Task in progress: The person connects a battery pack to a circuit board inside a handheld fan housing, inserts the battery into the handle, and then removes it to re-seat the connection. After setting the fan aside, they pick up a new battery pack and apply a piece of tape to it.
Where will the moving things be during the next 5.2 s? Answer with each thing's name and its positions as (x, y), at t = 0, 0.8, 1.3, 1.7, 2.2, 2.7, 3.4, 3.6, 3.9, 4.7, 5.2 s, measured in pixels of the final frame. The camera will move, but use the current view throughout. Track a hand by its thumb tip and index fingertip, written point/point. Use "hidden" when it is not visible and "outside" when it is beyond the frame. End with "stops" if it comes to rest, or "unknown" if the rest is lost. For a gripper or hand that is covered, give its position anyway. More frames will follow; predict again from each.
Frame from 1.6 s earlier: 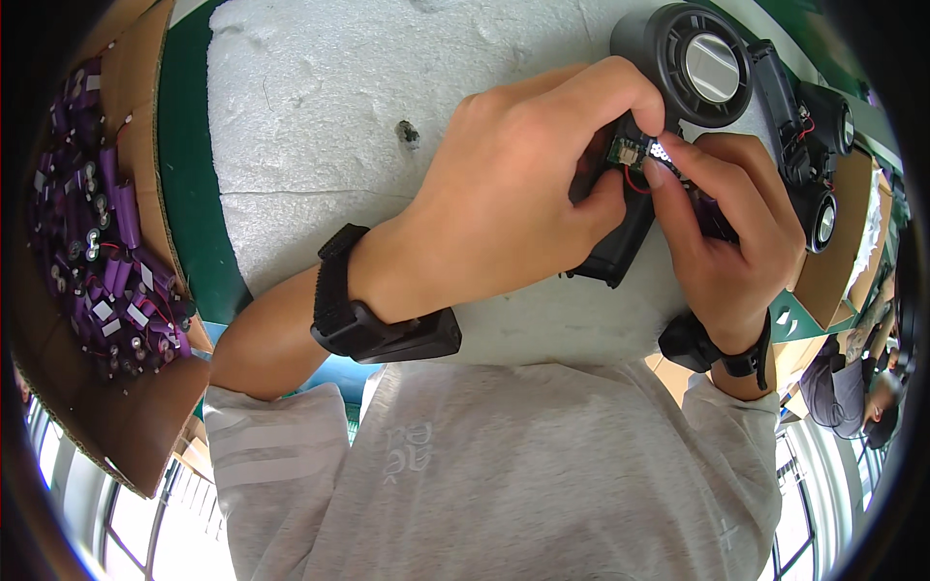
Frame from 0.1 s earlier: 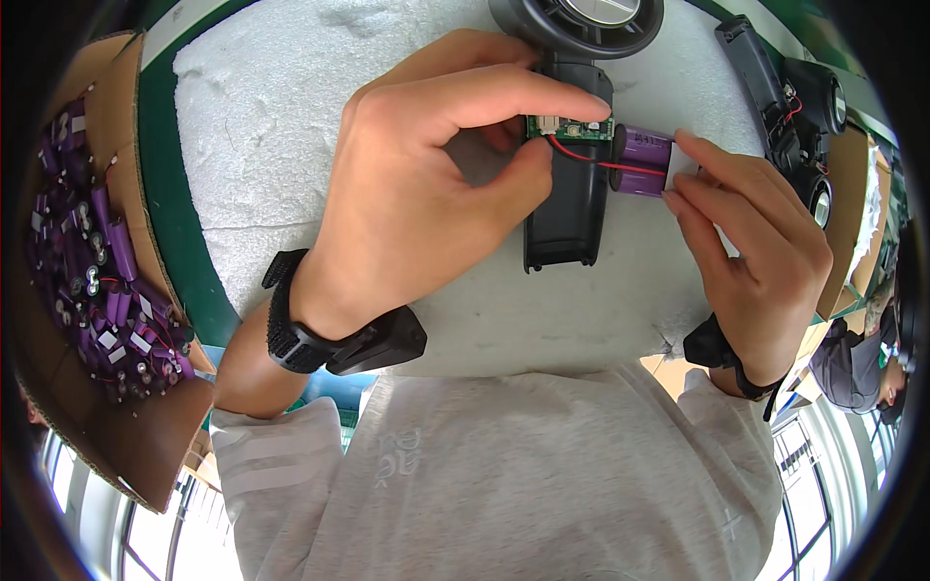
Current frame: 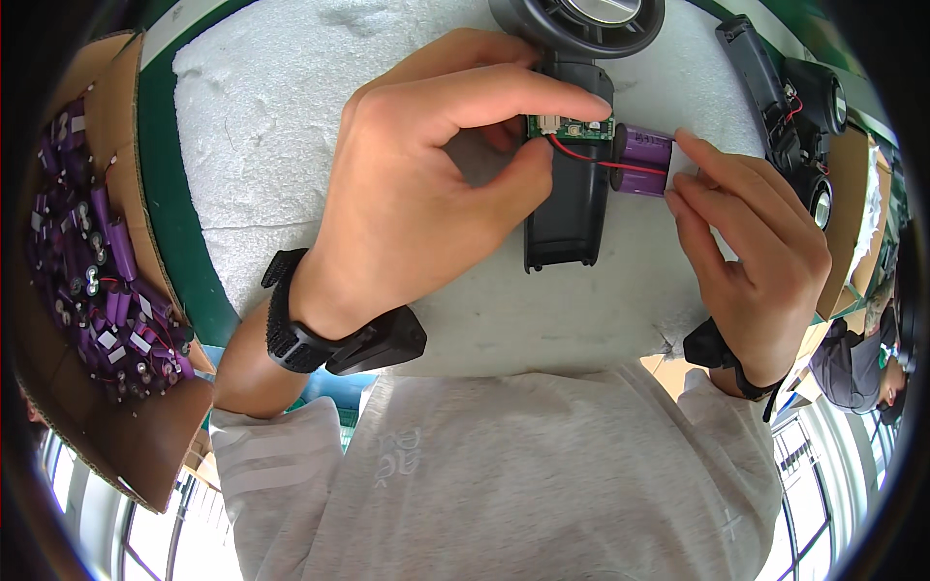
black handheld fan housing: (573, 113) (576, 108) (575, 108) (577, 106) (528, 128) (508, 109) (531, 113) (533, 115) (541, 117) (557, 117) (564, 114)
purple battery pack: (661, 163) (663, 162) (662, 163) (665, 161) (643, 173) (650, 161) (642, 231) (639, 257) (651, 282) (580, 245) (576, 232)
white tape backing paper: (680, 164) (681, 164) (681, 166) (683, 166) (660, 168) hidden hidden hidden hidden hidden hidden
left hand: (512, 148)/(582, 108) (510, 144)/(584, 108) (510, 145)/(581, 106) (512, 145)/(588, 104) (516, 164)/(580, 130) (508, 156)/(559, 113) (518, 153)/(574, 110) (524, 157)/(575, 111) (541, 170)/(577, 114) (531, 167)/(588, 114) (520, 165)/(591, 118)
right hand: (684, 197)/(694, 183) (690, 197)/(698, 184) (692, 200)/(696, 194) (701, 197)/(709, 191) (664, 200)/(679, 186) unknown

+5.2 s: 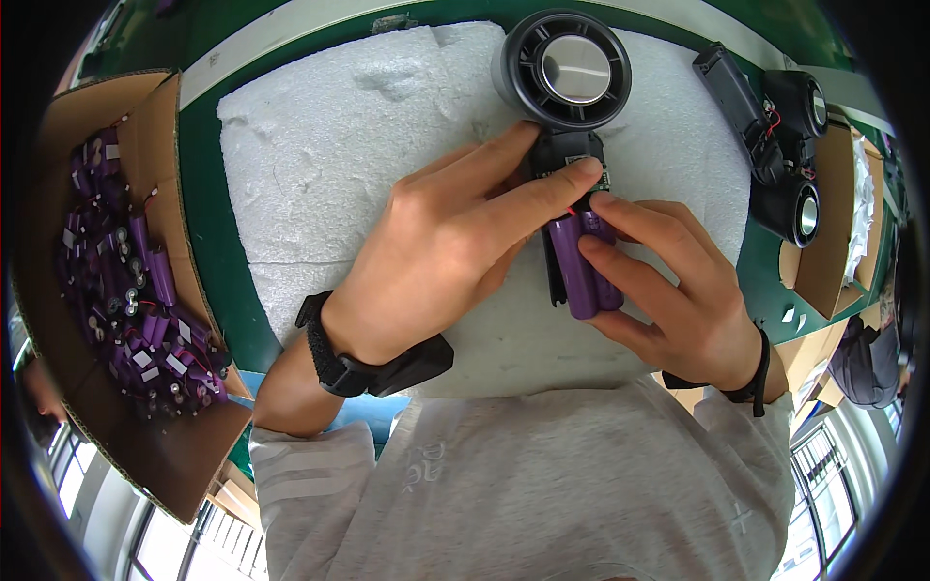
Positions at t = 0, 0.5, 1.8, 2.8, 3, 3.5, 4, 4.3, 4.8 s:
purple battery pack: (584, 263) (585, 253) (581, 243) outside stops
left hand: (531, 208)/(586, 165) (537, 209)/(588, 165) (557, 235)/(585, 166) (185, 126)/(160, 105) (164, 192)/(150, 179) (157, 192)/(153, 182) (160, 193)/(159, 175) (163, 188)/(161, 172) (90, 208)/(95, 196)
right hand: (606, 309)/(593, 245) (588, 298)/(616, 274) (588, 291)/(578, 217) (623, 168)/(626, 157) (616, 169)/(623, 164) (602, 169)/(610, 165) (609, 173)/(617, 172) (608, 169)/(616, 165) (606, 175)/(612, 155)

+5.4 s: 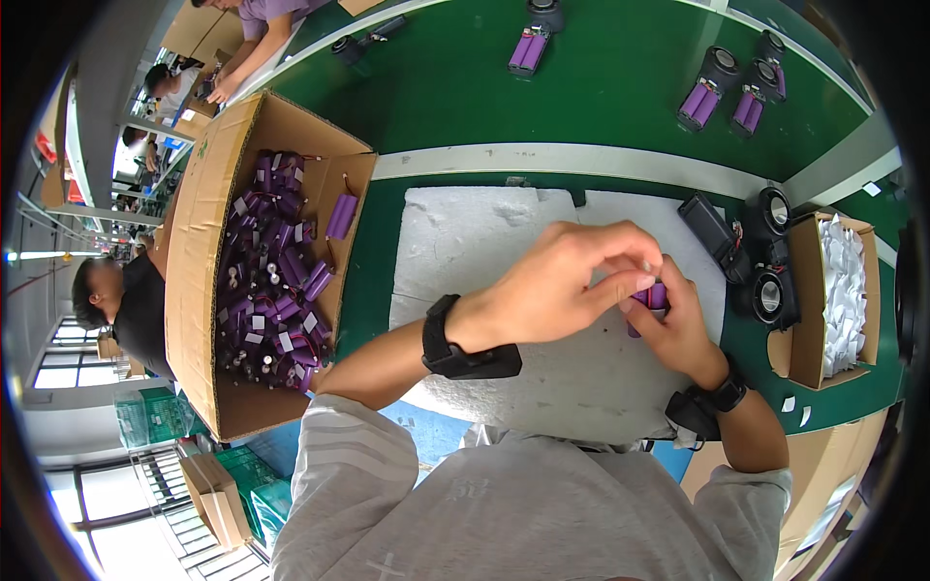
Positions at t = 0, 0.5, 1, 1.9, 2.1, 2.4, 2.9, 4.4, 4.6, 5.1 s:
black handheld fan housing: (366, 39) (377, 31) (374, 32) (637, 267) (630, 271) (616, 257) (586, 255) (591, 263) stops
purple battery pack: (647, 304) (649, 297) (661, 306) (665, 296) (665, 295) (649, 315) (659, 320) (652, 328) (658, 318) (669, 306)
left hand: (637, 272)/(653, 247) (405, 42)/(369, 31) (372, 36)/(345, 31) (608, 290)/(619, 237) (603, 321)/(611, 286) (605, 322)/(607, 300) (603, 324)/(618, 292) (591, 320)/(603, 315) (592, 318)/(600, 310) (605, 325)/(601, 307)
right hand: (620, 309)/(626, 267) (626, 301)/(629, 262) (634, 313)/(639, 277) (627, 297)/(646, 274) (632, 295)/(646, 265) (628, 304)/(630, 281) (628, 317)/(627, 299) (630, 323)/(626, 312) (636, 322)/(630, 301) (632, 321)/(633, 303)

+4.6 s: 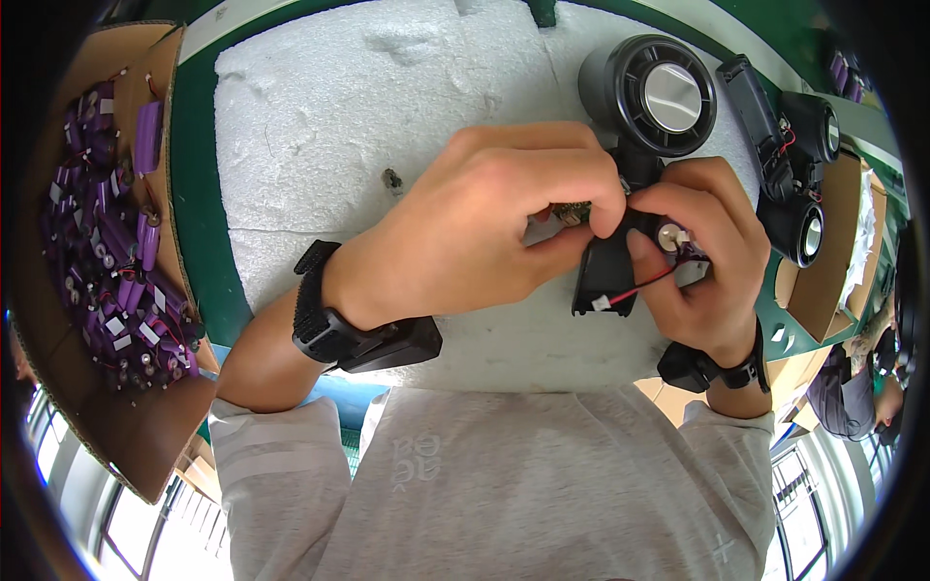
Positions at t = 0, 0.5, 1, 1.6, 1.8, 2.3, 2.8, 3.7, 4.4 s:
purple battery pack: (682, 244) (709, 236) (698, 246) (685, 258) (685, 257) (683, 258) (684, 257) (679, 247) (686, 238)
left hand: (566, 229)/(591, 227) (597, 250)/(593, 223) (609, 232)/(578, 223) (574, 236)/(611, 202) (574, 230)/(621, 188) (570, 225)/(604, 174) (569, 231)/(609, 193) (564, 205)/(633, 180) (574, 197)/(622, 180)
right hand: (637, 237)/(639, 211) (639, 242)/(648, 218) (621, 229)/(640, 207) (618, 231)/(623, 216) (618, 231)/(626, 217) (619, 232)/(626, 221) (619, 232)/(625, 220) (616, 223)/(651, 174) (622, 213)/(649, 162)

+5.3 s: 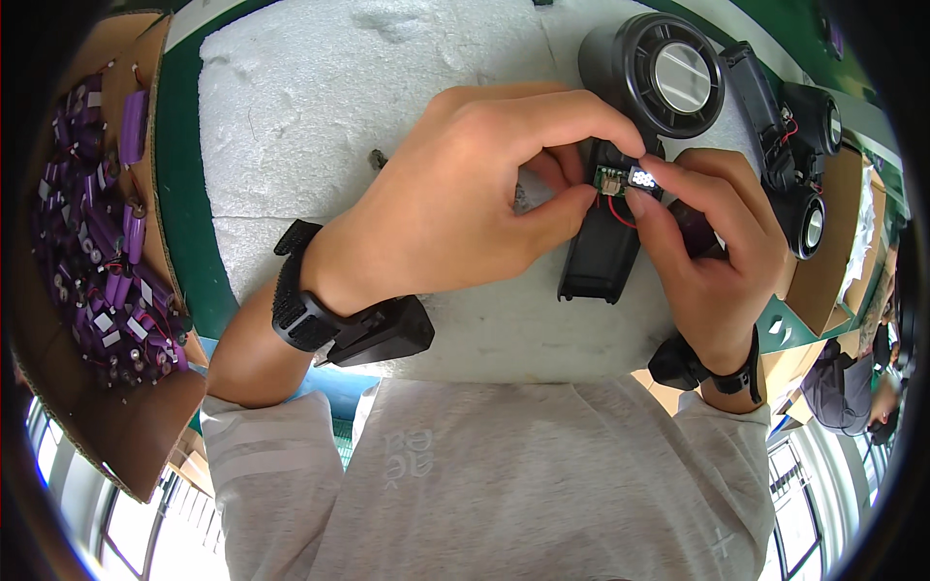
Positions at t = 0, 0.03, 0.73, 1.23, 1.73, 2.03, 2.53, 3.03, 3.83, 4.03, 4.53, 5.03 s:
black handheld fan housing: (628, 157) (628, 157) (628, 157) (630, 156) (614, 144) (602, 125) (604, 125) (605, 127) (600, 128) (600, 121) (576, 115) (572, 115)
purple battery pack: (696, 229) (696, 230) (695, 227) (701, 214) (677, 237) (683, 198) (676, 183) (676, 183) (658, 190) (667, 186) (653, 182) (656, 180)
white tape backing paper: hidden hidden hidden hidden (697, 255) (700, 212) (692, 186) (692, 186) (678, 193) (687, 191) (685, 197) hidden
left hand: (566, 186)/(630, 150) (566, 186)/(630, 149) (566, 171)/(626, 143) (562, 167)/(633, 162) (548, 161)/(629, 145) (545, 156)/(621, 129) (538, 153)/(608, 129) (541, 153)/(611, 130) (554, 166)/(612, 139) (554, 163)/(612, 136) (532, 160)/(583, 123) (524, 152)/(574, 120)
right hand: (642, 195)/(652, 160) (643, 196)/(651, 162) (642, 195)/(652, 160) (647, 190)/(666, 158) (646, 263)/(659, 162) (680, 230)/(687, 175) (698, 214)/(707, 200) (701, 213)/(710, 198) (685, 215)/(696, 206) (705, 216)/(717, 204) (661, 206)/(699, 190) (876, 193)/(876, 187)

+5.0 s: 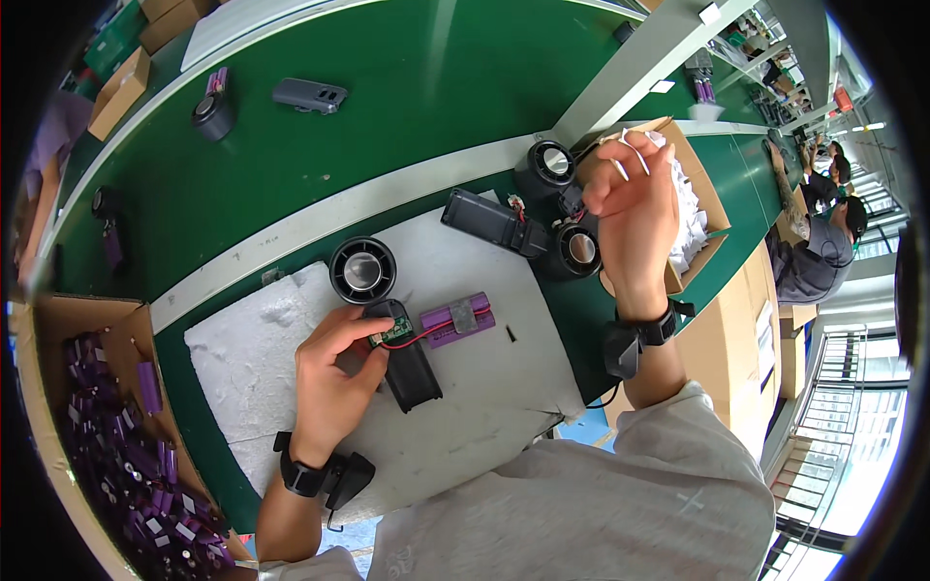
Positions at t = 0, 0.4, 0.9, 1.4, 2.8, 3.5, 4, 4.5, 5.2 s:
black handheld fan housing: (387, 320) (374, 323) (350, 335) (354, 337) (367, 339) (351, 335) (357, 348) (252, 93) (252, 93)
purple battery pack: (456, 320) (448, 332) (469, 381) (465, 377) (400, 380) (380, 378) (387, 395) (258, 112) (258, 112)
black handheld fan housing: (529, 237) (529, 237) (529, 237) (529, 237) (529, 237) (529, 237) (529, 237) (529, 237) (411, 321)
purple battery pack: (150, 388) (150, 388) (150, 388) (150, 388) (150, 388) (150, 388) (150, 388) (150, 388) (135, 354)
left hand: (376, 354)/(386, 323) (380, 357)/(386, 326) (383, 356)/(391, 319) (399, 358)/(397, 320) (389, 361)/(396, 325) (403, 374)/(397, 322) (410, 367)/(407, 317) (219, 295)/(185, 274) (135, 340)/(116, 316)
right hand: (583, 176)/(585, 169) (452, 342)/(424, 311) (496, 404)/(422, 343) (510, 412)/(424, 338) (449, 404)/(460, 378) (444, 397)/(409, 348) (455, 392)/(407, 349) (400, 250)/(368, 191) (448, 364)/(404, 367)

